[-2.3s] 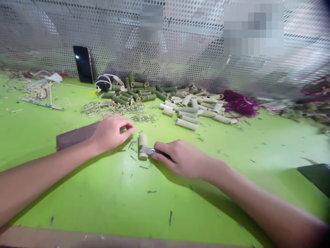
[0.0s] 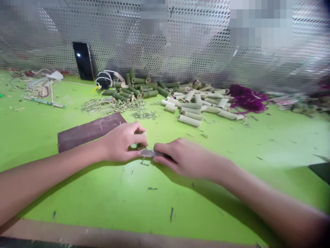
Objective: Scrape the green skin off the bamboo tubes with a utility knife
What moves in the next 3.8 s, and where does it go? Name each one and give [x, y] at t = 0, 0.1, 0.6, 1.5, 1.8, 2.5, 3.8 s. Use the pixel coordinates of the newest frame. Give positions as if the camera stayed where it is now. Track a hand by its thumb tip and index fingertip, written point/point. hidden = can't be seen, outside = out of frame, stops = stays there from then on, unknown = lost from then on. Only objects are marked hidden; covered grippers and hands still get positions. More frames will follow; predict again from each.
utility knife: [154, 154] [154, 155] [152, 141] [153, 142] [153, 141] stops
left hand: [145, 152]/[143, 147] [143, 150]/[144, 142] [150, 158]/[151, 136] [144, 144]/[141, 145] [144, 144]/[142, 144] [128, 119]/[125, 121] [149, 156]/[152, 131]
right hand: [153, 155]/[159, 161] [154, 155]/[162, 161] [152, 143]/[157, 147] [149, 143]/[157, 148] [149, 142]/[157, 149] stops

